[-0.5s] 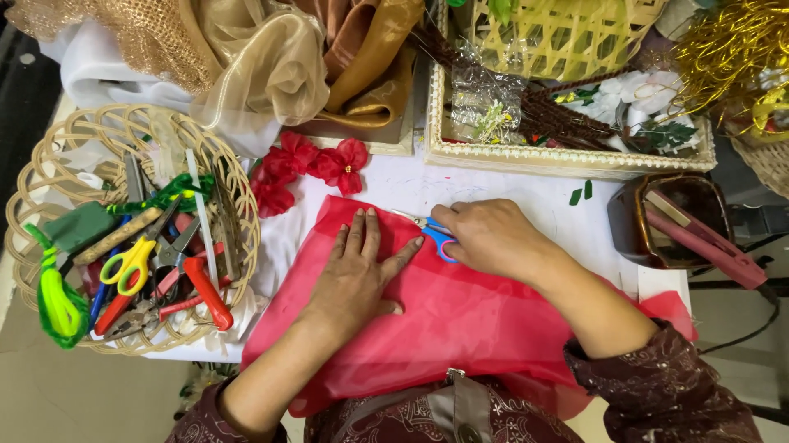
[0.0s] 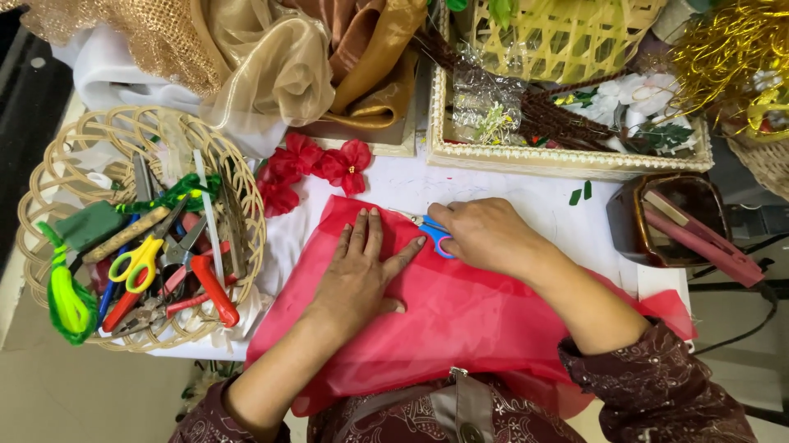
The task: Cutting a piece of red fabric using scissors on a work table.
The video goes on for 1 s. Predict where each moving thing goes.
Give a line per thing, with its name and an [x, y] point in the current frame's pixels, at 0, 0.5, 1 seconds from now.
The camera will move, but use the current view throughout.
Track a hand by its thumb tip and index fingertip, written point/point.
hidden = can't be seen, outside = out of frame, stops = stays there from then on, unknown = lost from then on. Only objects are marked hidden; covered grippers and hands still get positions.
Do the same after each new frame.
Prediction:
left hand: [403, 312]/[421, 239] [402, 312]/[421, 238] [407, 299]/[387, 225]

